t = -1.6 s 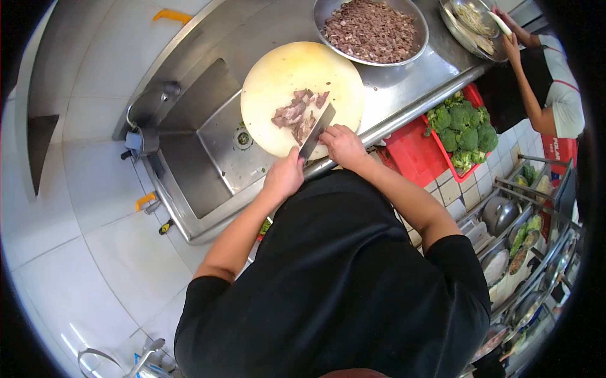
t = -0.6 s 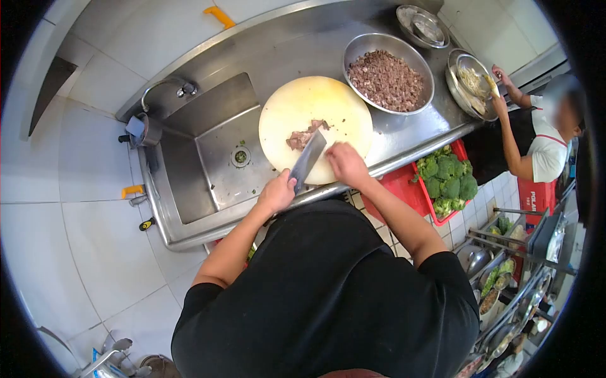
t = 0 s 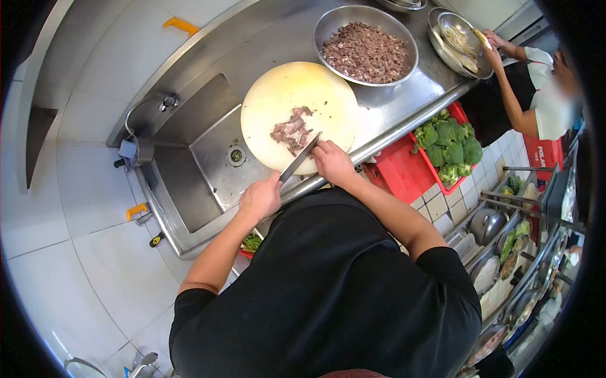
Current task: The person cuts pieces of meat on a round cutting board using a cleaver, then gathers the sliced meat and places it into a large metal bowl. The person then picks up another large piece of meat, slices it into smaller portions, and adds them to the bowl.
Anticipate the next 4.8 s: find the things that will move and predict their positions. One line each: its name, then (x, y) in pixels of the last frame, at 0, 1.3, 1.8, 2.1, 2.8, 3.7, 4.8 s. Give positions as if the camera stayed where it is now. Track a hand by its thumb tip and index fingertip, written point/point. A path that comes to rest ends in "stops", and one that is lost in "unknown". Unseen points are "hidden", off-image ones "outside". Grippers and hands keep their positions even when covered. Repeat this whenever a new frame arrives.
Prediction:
steel cleaver: (299, 159) (249, 135) (302, 157) (298, 148) (307, 161) (257, 134) (298, 150)
left hand: (281, 184)/(277, 180) (243, 156)/(241, 155) (289, 176)/(287, 174) (283, 169)/(277, 168) (291, 185)/(284, 184) (256, 160)/(256, 160) (283, 172)/(279, 167)
right hand: (316, 158)/(316, 155) (308, 111)/(306, 106) (324, 116)/(322, 114) (321, 160)/(319, 154) (324, 159)/(322, 158) (288, 136)/(289, 122) (332, 173)/(317, 157)

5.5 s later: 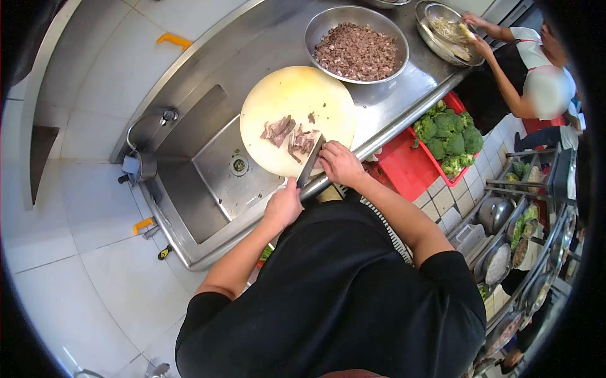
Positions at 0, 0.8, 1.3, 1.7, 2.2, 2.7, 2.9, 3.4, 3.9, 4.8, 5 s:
steel cleaver: (311, 161) (315, 159) (316, 157) (314, 161) (286, 147) (319, 167) (305, 154) (311, 165) (315, 161) stops
left hand: (297, 193)/(291, 189) (304, 187)/(297, 181) (305, 187)/(297, 184) (305, 187)/(298, 184) (285, 173)/(280, 174) (308, 189)/(303, 187) (295, 176)/(289, 174) (301, 190)/(295, 187) (308, 179)/(302, 175) (305, 178)/(298, 172) (307, 181)/(301, 176)
right hand: (323, 161)/(322, 155) (331, 156)/(330, 149) (330, 165)/(328, 160) (329, 165)/(327, 162) (315, 118)/(318, 112) (327, 117)/(329, 115) (327, 155)/(328, 154) (329, 159)/(329, 156) (297, 142)/(285, 142) (305, 114)/(303, 116) (310, 120)/(302, 120)

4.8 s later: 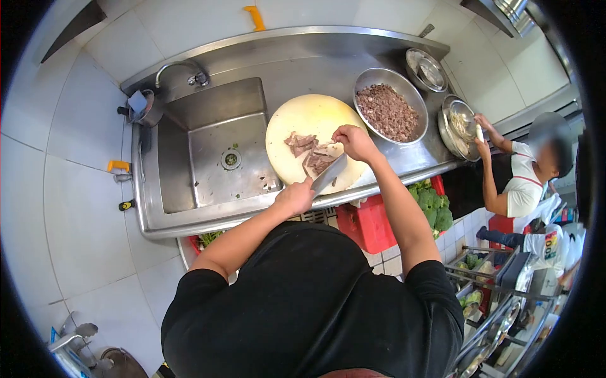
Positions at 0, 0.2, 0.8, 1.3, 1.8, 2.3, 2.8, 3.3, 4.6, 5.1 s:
steel cleaver: (329, 175) (330, 177) (291, 152) (272, 128) (269, 143) (284, 146) (330, 187) (307, 159) (317, 170) (314, 170)
piece of cooked meat: hidden hidden hidden (302, 138) (301, 136) (317, 118) (353, 127) (341, 138) stops
left hand: (313, 192)/(307, 185) (315, 194)/(310, 189) (274, 167)/(271, 165) (263, 149)/(260, 146) (258, 163)/(256, 158) (272, 165)/(271, 162) (309, 196)/(304, 192) (294, 170)/(288, 171) (298, 188)/(292, 185) (297, 185)/(291, 181)
right hand: (339, 139)/(336, 140) (341, 146)/(334, 143) (327, 147)/(327, 140) (311, 146)/(308, 134) (304, 147)/(310, 140) (321, 123)/(320, 123) (361, 124)/(356, 127) (354, 160)/(349, 152) (326, 177)/(323, 174) (344, 165)/(341, 160)

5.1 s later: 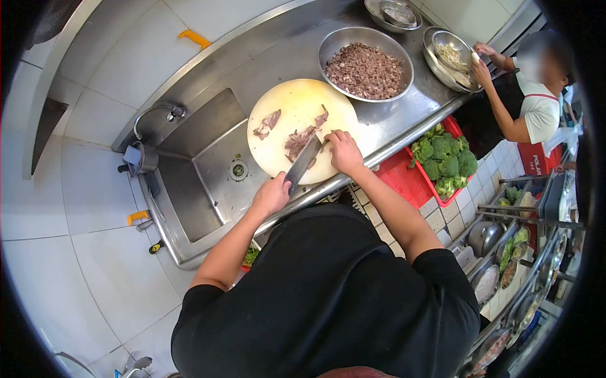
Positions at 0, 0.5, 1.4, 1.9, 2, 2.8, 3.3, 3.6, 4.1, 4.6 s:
steel cleaver: (302, 163) (303, 163) (305, 162) (297, 153) (296, 147) (306, 159) (304, 159) (311, 159) (302, 153) (305, 159)
piece of cooked meat: (322, 117) (322, 117) (322, 117) (322, 117) (322, 117) (338, 104) (322, 161) (319, 162) (316, 162) (312, 166)
left hand: (289, 183)/(283, 181) (287, 185)/(281, 183) (289, 180)/(283, 178) (284, 171)/(276, 170) (283, 168)/(276, 168) (292, 178)/(288, 180) (288, 184)/(283, 180) (295, 184)/(290, 180) (288, 177)/(282, 175) (291, 181)/(285, 177)
right hand: (332, 146)/(328, 141) (327, 158)/(321, 157) (329, 160)/(323, 158) (327, 163)/(329, 160) (328, 149)/(329, 141) (337, 107)/(338, 106) (332, 160)/(330, 153) (322, 164)/(323, 161) (324, 164)/(315, 159) (315, 167)/(317, 162)

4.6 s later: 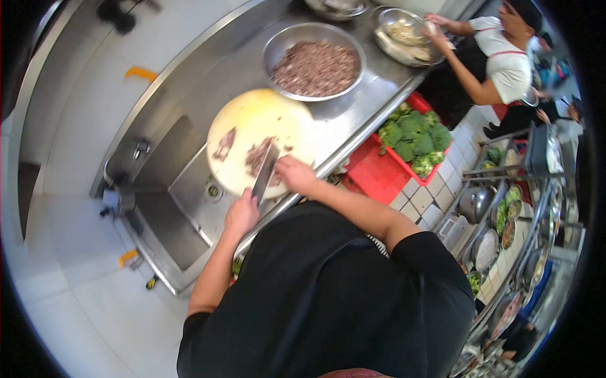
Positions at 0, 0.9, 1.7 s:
left hand: (255, 198)/(250, 194) (256, 205)/(251, 203) (261, 211)/(256, 207)

